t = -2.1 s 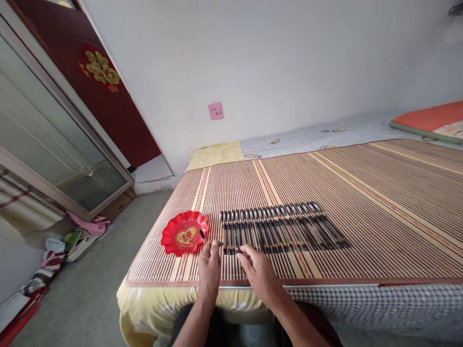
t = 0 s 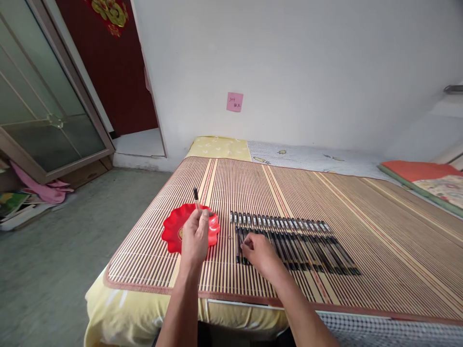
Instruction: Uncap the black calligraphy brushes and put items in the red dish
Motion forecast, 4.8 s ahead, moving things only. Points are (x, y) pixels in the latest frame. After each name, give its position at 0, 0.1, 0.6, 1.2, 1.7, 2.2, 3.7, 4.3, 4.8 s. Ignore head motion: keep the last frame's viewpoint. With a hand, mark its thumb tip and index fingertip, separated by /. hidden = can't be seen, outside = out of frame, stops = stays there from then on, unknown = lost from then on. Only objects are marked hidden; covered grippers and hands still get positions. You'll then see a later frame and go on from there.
clear pen barrel with black grip: (198, 206) (204, 208) (202, 210) (195, 209) (218, 213) (229, 215) (223, 218) (229, 224) (247, 221)
black ink refill with silver tip: (238, 241) (238, 241) (240, 222) (225, 223) (264, 210) (251, 223) (248, 228) (250, 229) (290, 215)
left hand: (208, 209)/(212, 216) (214, 212)/(217, 219) (210, 214)/(215, 214) (205, 212)/(209, 213) (240, 221)/(234, 220) (253, 221)/(247, 224) (243, 221)/(239, 220) (249, 223)/(242, 227) (250, 220)/(251, 223)
right hand: (243, 245)/(245, 251) (244, 247)/(245, 253) (244, 230)/(240, 232) (234, 232)/(230, 233) (252, 220)/(251, 220) (251, 225)/(246, 223) (257, 231)/(250, 242) (249, 234)/(244, 243) (287, 218)/(278, 213)

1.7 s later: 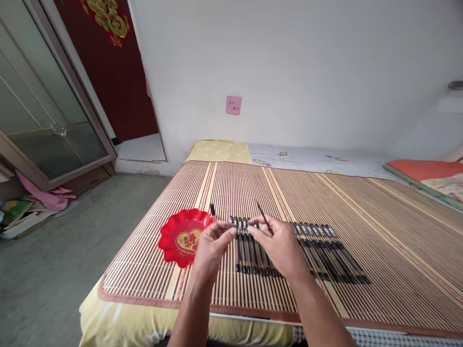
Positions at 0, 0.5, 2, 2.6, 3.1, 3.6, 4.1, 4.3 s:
clear pen barrel with black grip: (215, 221) (226, 222) (220, 226) (226, 233) (245, 228) (261, 239) (262, 242) (264, 245)
black ink refill with silver tip: (263, 216) (250, 230) (247, 236) (248, 237) (289, 222) (320, 218) (318, 219) (295, 217)
left hand: (237, 229)/(232, 228) (251, 229)/(246, 231) (240, 229)/(237, 228) (246, 231)/(240, 235) (247, 228)/(250, 230) (261, 238)/(267, 240) (263, 240)/(267, 244) (266, 239)/(274, 249)
right hand: (251, 227)/(250, 226) (250, 233)/(245, 230) (256, 239)/(249, 251) (247, 243)/(242, 252) (287, 225)/(277, 221) (316, 221)/(306, 215) (311, 223)/(301, 217) (295, 226)/(284, 216)

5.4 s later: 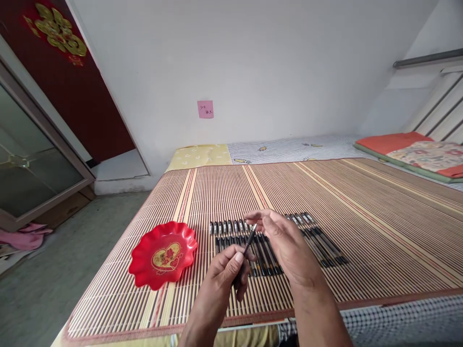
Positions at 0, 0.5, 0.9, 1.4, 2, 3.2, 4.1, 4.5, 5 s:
clear pen barrel with black grip: (242, 256) (240, 256) (240, 256) (241, 258) (237, 261) (141, 249) (205, 254) (210, 254) (206, 255)
black ink refill with silver tip: (250, 239) (249, 239) (250, 238) (249, 241) (247, 243) (162, 222) (222, 238) hidden hidden
clear and black pen cap: (211, 227) (211, 227) (211, 227) (211, 227) (211, 227) (205, 229) (242, 217) (238, 223) (227, 234)
left hand: (243, 250)/(251, 262) (242, 250)/(250, 261) (242, 251)/(251, 261) (244, 251)/(252, 263) (252, 263)/(242, 271) (165, 240)/(168, 244) (216, 255)/(213, 260) (223, 256)/(220, 262) (222, 252)/(223, 262)
right hand: (259, 218)/(249, 217) (258, 220)/(248, 218) (259, 220)/(247, 219) (253, 224)/(245, 228) (247, 227)/(240, 235) (201, 234)/(204, 234) (247, 214)/(247, 208) (243, 219)/(242, 212) (231, 227)/(230, 223)

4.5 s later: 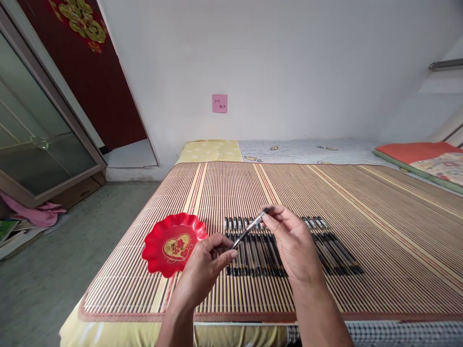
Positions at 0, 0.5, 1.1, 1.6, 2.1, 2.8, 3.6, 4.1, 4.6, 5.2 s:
clear pen barrel with black grip: (233, 248) (231, 248) (218, 248) (177, 235) (173, 234) (174, 237) (174, 243) stops
clear and black pen cap: (258, 220) (246, 230) (232, 228) (186, 222) (181, 222) (190, 229) (180, 231) stops
left hand: (239, 251)/(235, 257) (239, 247)/(238, 256) (228, 246)/(227, 247) (179, 233)/(177, 232) (172, 235)/(172, 226) (193, 235)/(194, 230) (204, 239)/(206, 240) (209, 244)/(213, 245) stops
right hand: (263, 216)/(261, 209) (250, 223)/(248, 219) (237, 236)/(233, 227) (237, 236)/(233, 230) (234, 238)/(230, 234) (248, 228)/(243, 224) (233, 260)/(231, 268) (237, 259)/(232, 269) (233, 259)/(228, 269) (234, 257)/(227, 263)

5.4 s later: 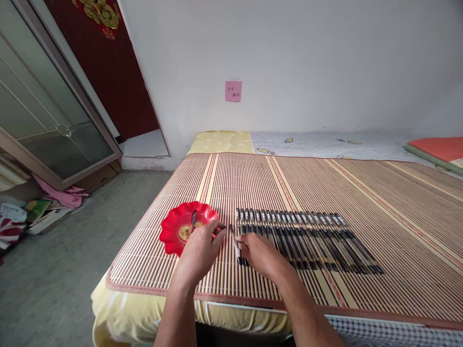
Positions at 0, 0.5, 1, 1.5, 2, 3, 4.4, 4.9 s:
clear pen barrel with black grip: (235, 243) (235, 245) (236, 246) (238, 243) (231, 243) (206, 221) (210, 221) (238, 220)
black ink refill with silver tip: hidden hidden hidden hidden hidden (240, 243) (231, 231) (250, 211)
left hand: (224, 230)/(228, 232) (225, 230)/(228, 232) (225, 231)/(228, 232) (225, 231)/(227, 234) (224, 232)/(227, 235) (211, 212)/(212, 218) (217, 213)/(219, 220) (254, 229)/(250, 228)
right hand: (243, 247)/(237, 252) (243, 245)/(239, 255) (243, 245)/(239, 255) (245, 243)/(239, 247) (233, 249)/(237, 250) (248, 231)/(241, 233) (237, 239)/(237, 246) (249, 216)/(249, 224)

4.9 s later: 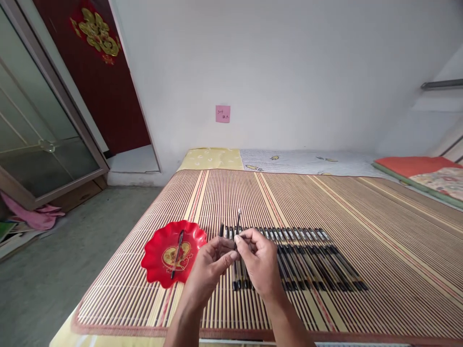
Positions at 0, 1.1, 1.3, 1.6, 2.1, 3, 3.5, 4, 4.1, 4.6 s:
clear pen barrel with black grip: (223, 243) (235, 252) (236, 255) (240, 259) (241, 260) (245, 264) (250, 265) stops
black ink refill with silver tip: (237, 231) (255, 247) (267, 238) (286, 231) (285, 233) (255, 246) (259, 249) (258, 250) stops
left hand: (241, 251)/(237, 250) (245, 257)/(251, 265) (242, 250)/(257, 258) (246, 256)/(261, 259) (248, 259)/(260, 262) (249, 256)/(261, 265) (255, 260)/(264, 268) (255, 258)/(263, 268) (256, 259)/(263, 269) (258, 260)/(255, 269)
right hand: (236, 237)/(237, 245) (265, 228)/(259, 229) (289, 221)/(284, 223) (318, 221)/(311, 223) (315, 220)/(307, 222) (267, 233)/(253, 225) (266, 232)/(257, 232) (264, 235)/(253, 235) (260, 237)/(258, 243) (258, 236)/(257, 244)

